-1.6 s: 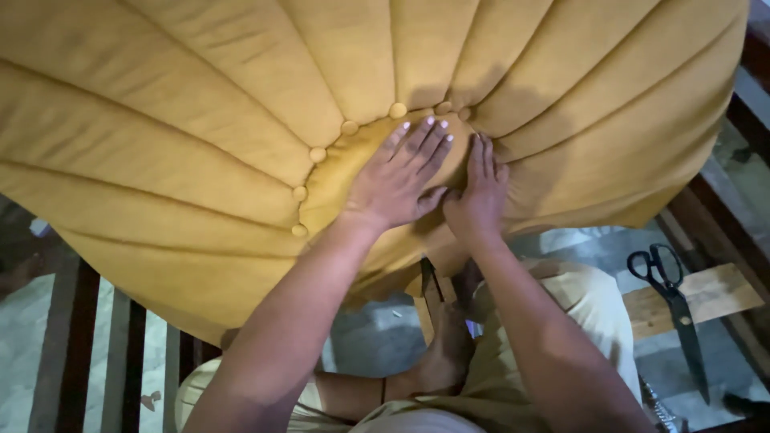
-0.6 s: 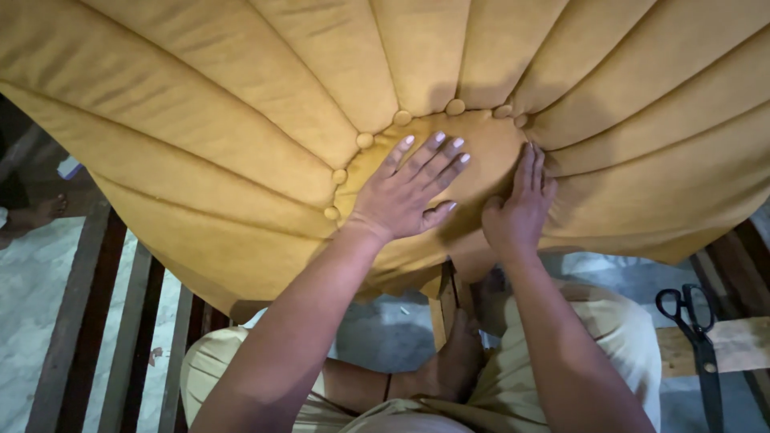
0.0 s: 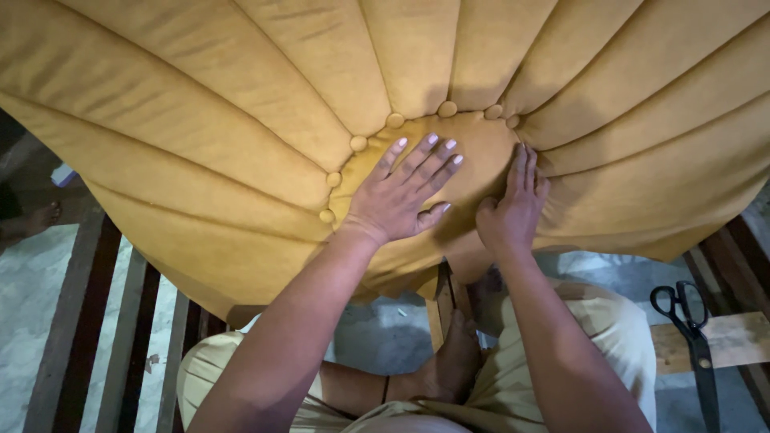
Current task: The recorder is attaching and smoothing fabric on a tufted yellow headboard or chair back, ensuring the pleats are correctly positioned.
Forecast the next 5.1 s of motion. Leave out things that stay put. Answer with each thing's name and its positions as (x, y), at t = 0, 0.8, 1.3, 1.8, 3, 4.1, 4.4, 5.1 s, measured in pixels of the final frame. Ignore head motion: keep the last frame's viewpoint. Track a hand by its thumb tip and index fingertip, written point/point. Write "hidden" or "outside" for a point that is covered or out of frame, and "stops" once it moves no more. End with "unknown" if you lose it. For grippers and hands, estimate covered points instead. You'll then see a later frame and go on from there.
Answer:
left hand: (448, 203)/(459, 153) (442, 206)/(459, 155) (444, 203)/(457, 148) (443, 203)/(456, 148) (443, 200)/(455, 150) (477, 73)/outside (479, 76)/outside (473, 94)/(502, 27)
right hand: (496, 200)/(523, 144) (489, 103)/(511, 114) (484, 88)/(516, 118) (480, 92)/(513, 122) (483, 96)/(502, 116) (487, 90)/(502, 111) (485, 92)/(501, 113) (496, 95)/(508, 121)

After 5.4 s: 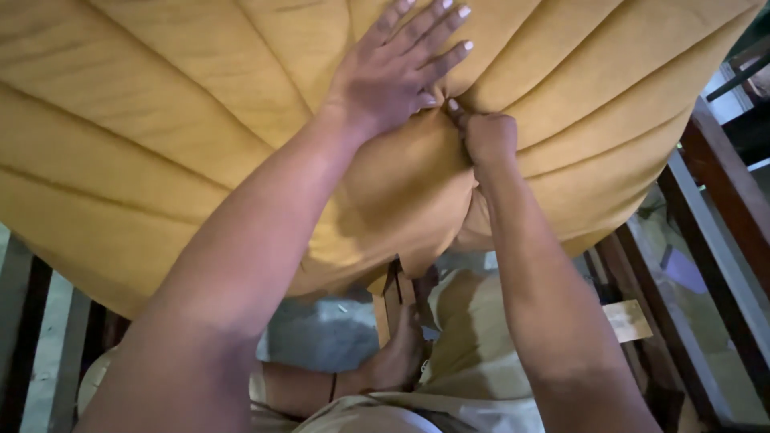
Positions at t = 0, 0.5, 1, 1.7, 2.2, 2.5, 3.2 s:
yellow tufted upholstery fabric: (385, 125) (387, 126) (391, 123) (395, 127) (396, 128) (394, 130) (381, 145)
left hand: (433, 105)/(465, 44) (435, 100)/(464, 46) (437, 103)/(474, 45) (439, 108)/(475, 49) (439, 107)/(475, 50) (439, 108)/(472, 51) (412, 133)/(424, 82)
right hand: (448, 104)/(463, 131) (457, 141)/(470, 125) (425, 158)/(455, 118) (448, 156)/(478, 135) (417, 158)/(456, 122) (410, 158)/(442, 119) (414, 176)/(436, 135)

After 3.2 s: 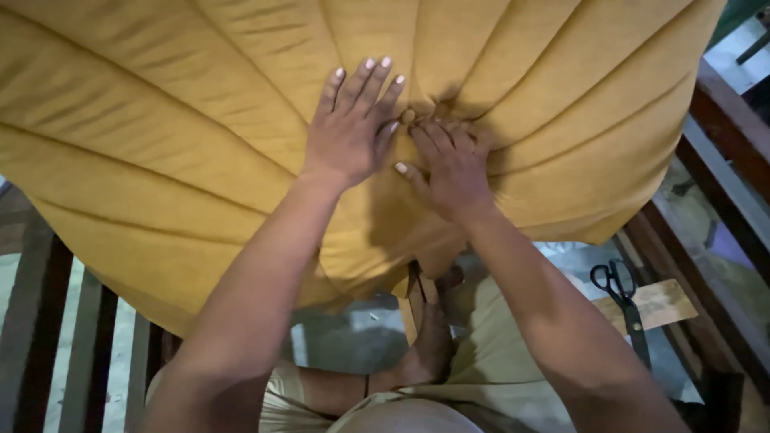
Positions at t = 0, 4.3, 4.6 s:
yellow tufted upholstery fabric: (367, 142) (341, 156) (341, 156)
left hand: (394, 128)/(396, 80) (230, 325)/(217, 300) (192, 385)/(175, 367)

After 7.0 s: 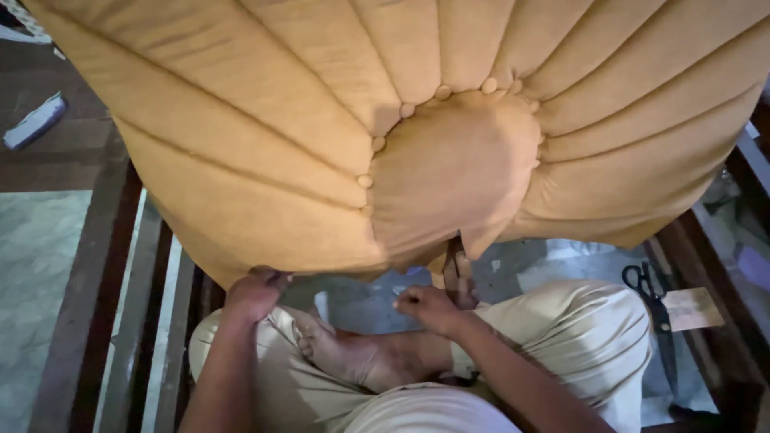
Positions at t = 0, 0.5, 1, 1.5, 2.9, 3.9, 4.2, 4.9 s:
yellow tufted upholstery fabric: (443, 115) (437, 119) (407, 136) (430, 119) (428, 119) (420, 108) (428, 103) (424, 103)
left hand: (289, 278)/(277, 274) (303, 265)/(286, 273) (297, 271)/(286, 266) (287, 288)/(278, 285) (243, 301)/(232, 296) (467, 71)/outside (467, 72)/outside (468, 74)/outside
right hand: (397, 310)/(400, 312) (398, 322)/(399, 314) (386, 340)/(386, 328) (414, 261)/(421, 252) (470, 79)/(499, 90) (490, 81)/(510, 84) (481, 81)/(506, 92) (488, 87)/(504, 83)

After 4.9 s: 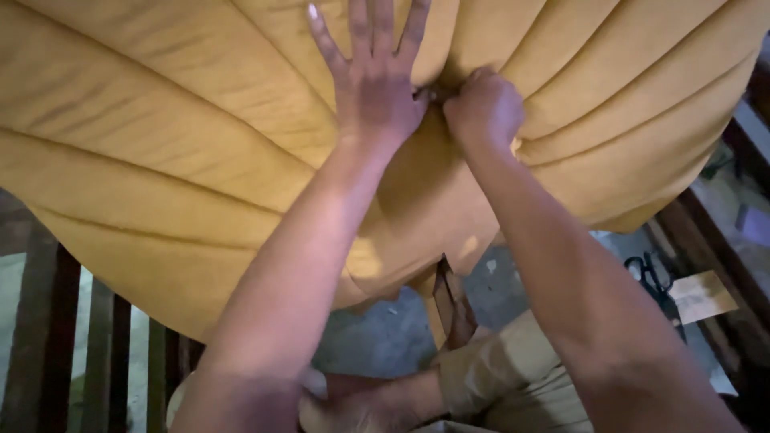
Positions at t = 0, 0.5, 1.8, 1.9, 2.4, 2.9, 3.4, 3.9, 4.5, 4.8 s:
yellow tufted upholstery fabric: (391, 123) (394, 121) (434, 111) (435, 110) (441, 111) stops
left hand: (425, 94)/outside (432, 87)/outside (447, 93)/outside stops
right hand: (454, 97)/(472, 89) (440, 97)/(469, 96) (476, 181)/(491, 182) (477, 175)/(494, 169) (442, 146)/(462, 111) (429, 151)/(449, 106) (440, 135)/(477, 99) (470, 173)/(515, 134) (435, 155)/(464, 104) (439, 201)/(461, 148)

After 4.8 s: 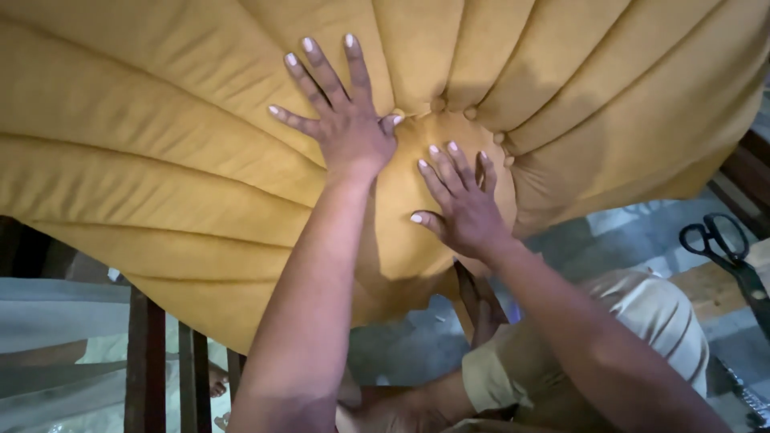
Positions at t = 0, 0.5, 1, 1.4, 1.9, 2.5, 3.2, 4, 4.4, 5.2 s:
left hand: (401, 118)/(345, 37) (397, 120)/(351, 44) (394, 119)/(352, 46) (396, 118)/(352, 40) (396, 119)/(352, 40) (400, 120)/(357, 44) (399, 123)/(359, 52) stops
right hand: (414, 220)/(424, 166) (399, 162)/(423, 116) (427, 180)/(462, 132) (434, 187)/(467, 140) (433, 187)/(467, 142) (301, 299)/(271, 233) (270, 343)/(283, 303) outside/(246, 415) outside/(249, 417) (427, 231)/(448, 187)

